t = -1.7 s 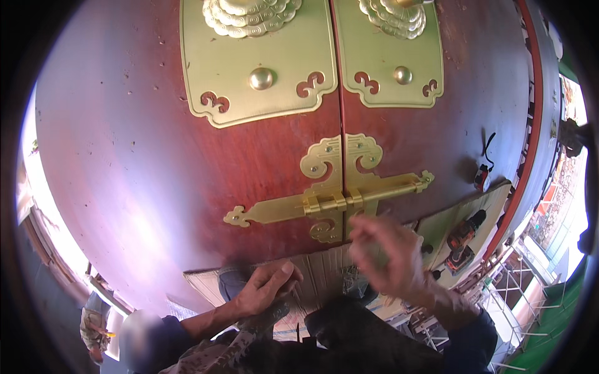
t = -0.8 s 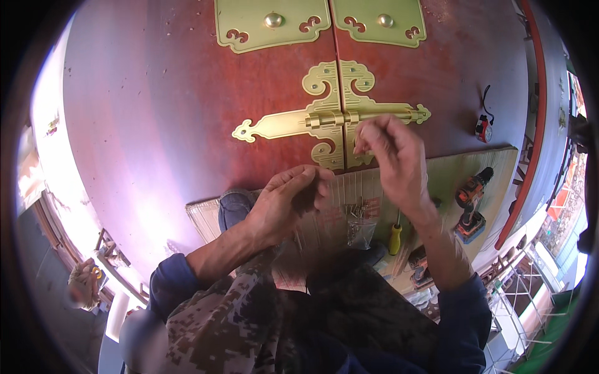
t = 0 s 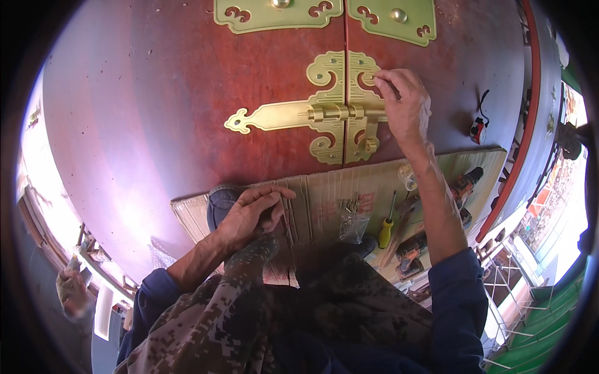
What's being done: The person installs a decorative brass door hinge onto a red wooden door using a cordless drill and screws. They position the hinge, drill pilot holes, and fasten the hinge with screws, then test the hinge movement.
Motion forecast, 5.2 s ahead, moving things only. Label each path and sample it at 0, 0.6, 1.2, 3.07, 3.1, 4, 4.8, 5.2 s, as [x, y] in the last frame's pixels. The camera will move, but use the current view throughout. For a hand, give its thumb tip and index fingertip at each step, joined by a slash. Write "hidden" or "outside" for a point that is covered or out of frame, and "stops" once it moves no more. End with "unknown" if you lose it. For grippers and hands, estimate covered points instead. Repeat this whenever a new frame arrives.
left hand: [276, 196]/[292, 197] [275, 196]/[292, 199] [275, 195]/[292, 198] [277, 195]/[293, 198] [278, 193]/[293, 197] [276, 185]/[293, 189] [290, 137]/[325, 141] [313, 142]/[331, 144]
right hand: [378, 79]/[380, 74] [374, 84]/[379, 69] [378, 80]/[379, 76] [382, 85]/[384, 78] [384, 84]/[385, 75] [378, 85]/[382, 79] [312, 181]/[307, 163] [371, 62]/[374, 60]

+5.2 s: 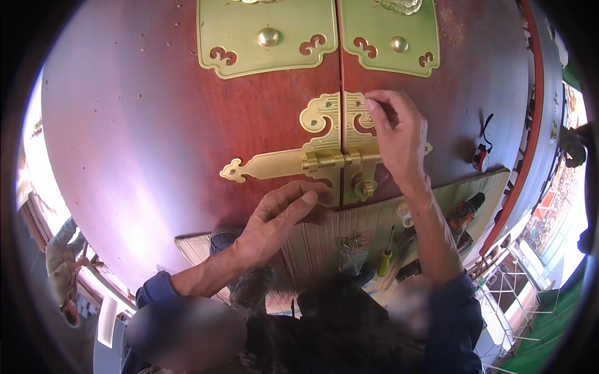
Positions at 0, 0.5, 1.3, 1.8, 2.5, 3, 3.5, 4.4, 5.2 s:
left hand: [308, 194]/[327, 192] [303, 208]/[316, 201] [275, 248]/[282, 237] [279, 250]/[286, 240] stops
right hand: [370, 101]/[372, 98] [361, 105]/[363, 98] [364, 106]/[367, 104] [361, 111]/[366, 100] [366, 104]/[371, 103] [367, 104]/[372, 105] [362, 101]/[368, 97] [370, 102]/[376, 98] [366, 110]/[374, 107]

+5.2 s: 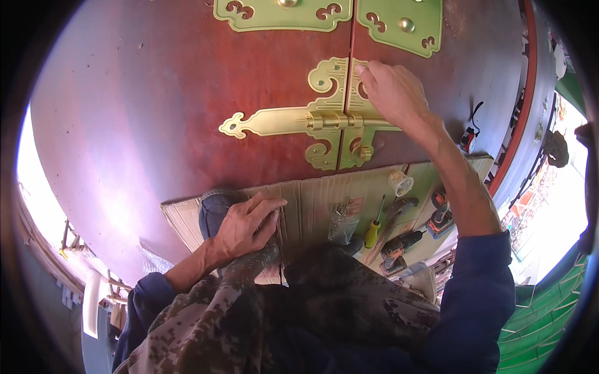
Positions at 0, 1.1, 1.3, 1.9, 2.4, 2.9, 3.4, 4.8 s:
left hand: [273, 214]/[281, 202] [276, 219]/[285, 206] [275, 221]/[283, 207] [274, 232]/[285, 210] [273, 231]/[284, 209] [274, 231]/[286, 212] [274, 233]/[285, 210] [272, 226]/[284, 209]
right hand: [368, 78]/[376, 77] [377, 75]/[378, 71] [378, 89]/[386, 85] [374, 81]/[377, 74] [375, 87]/[387, 85] [379, 83]/[389, 82] [372, 76]/[384, 74] [370, 76]/[382, 77]

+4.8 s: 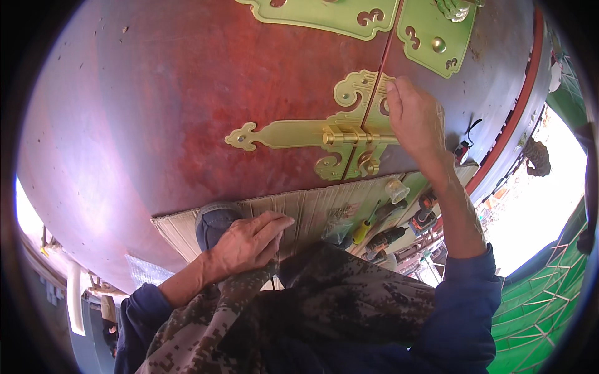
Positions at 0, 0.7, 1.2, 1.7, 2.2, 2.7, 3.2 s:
left hand: [273, 236]/[287, 220] [273, 235]/[287, 218] [273, 236]/[287, 218] [274, 231]/[286, 219] [272, 232]/[285, 219] [273, 233]/[286, 220] [289, 210]/[300, 200]
right hand: [388, 89]/[398, 91] [390, 80]/[401, 88] [391, 87]/[399, 89] [393, 88]/[402, 92] [399, 90]/[406, 86] [391, 91]/[398, 90] [356, 187]/[364, 181]

